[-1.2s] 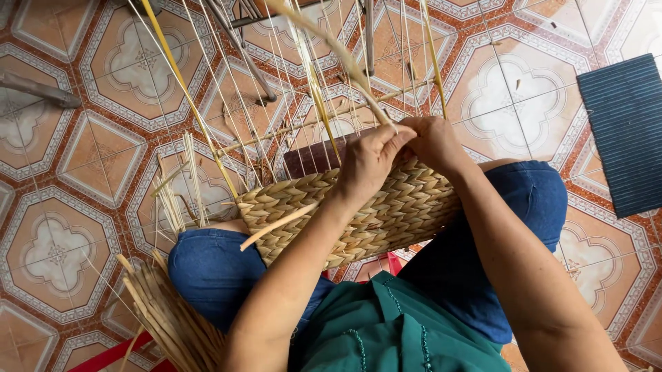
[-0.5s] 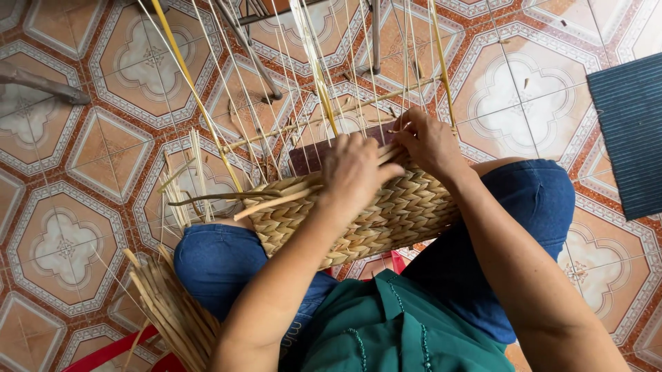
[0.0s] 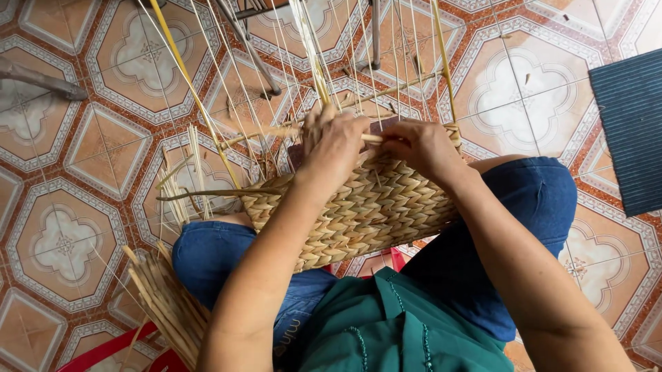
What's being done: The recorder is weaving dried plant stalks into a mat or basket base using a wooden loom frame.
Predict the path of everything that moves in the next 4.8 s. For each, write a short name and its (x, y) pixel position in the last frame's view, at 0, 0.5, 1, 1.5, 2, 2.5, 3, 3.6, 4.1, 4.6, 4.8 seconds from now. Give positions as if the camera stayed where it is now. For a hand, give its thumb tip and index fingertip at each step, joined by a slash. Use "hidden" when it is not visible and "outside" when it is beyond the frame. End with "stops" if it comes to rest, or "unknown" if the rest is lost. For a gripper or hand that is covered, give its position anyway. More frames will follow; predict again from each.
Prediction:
long dark-tipped dried stalk: (233, 192) (233, 192) (233, 192) (233, 192) (274, 72) (304, 59) (236, 213) (228, 208) (225, 213) (233, 209) (237, 211)
pale dried stalk: (326, 133) (397, 61) (291, 174) (282, 166) (270, 168) (270, 168) (345, 161) (286, 183) (330, 85) (309, 141) (279, 180)
short tan dried stalk: hidden (391, 77) hidden hidden hidden (370, 192) (368, 201) (371, 141) hidden hidden hidden
left hand: (366, 147)/(363, 143) (381, 127)/(379, 121) (354, 147)/(351, 143) (355, 162)/(362, 140) (368, 133)/(367, 129) (373, 131)/(383, 128) (347, 164)/(335, 149) (352, 167)/(347, 158) (351, 151)/(345, 154) (353, 147)/(350, 133) (335, 159)/(324, 162)
right hand: (385, 149)/(381, 135) (396, 130)/(397, 125) (385, 136)/(383, 131) (395, 126)/(392, 120) (375, 141)/(377, 136) (379, 131)/(376, 131) (370, 145)/(372, 139) (382, 134)/(381, 133) (366, 146)/(367, 137) (366, 146)/(359, 142) (359, 149)/(360, 145)

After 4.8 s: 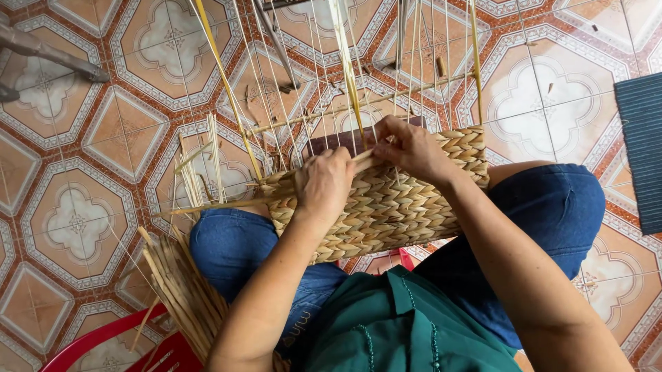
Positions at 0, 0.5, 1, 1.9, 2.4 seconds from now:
long dark-tipped dried stalk: (253, 202) (253, 196) (292, 147) (368, 53) (377, 60)
pale dried stalk: (295, 174) (294, 174) (318, 101) (366, 62) (397, 36)
left hand: (353, 156)/(341, 158) (352, 164)/(355, 150) (376, 168)/(358, 156) (348, 131)/(349, 117) (351, 133)/(344, 129)
right hand: (377, 147)/(378, 143) (384, 133)/(383, 132) (363, 145)/(368, 134) (372, 144)/(368, 148) (370, 98)/(377, 85)

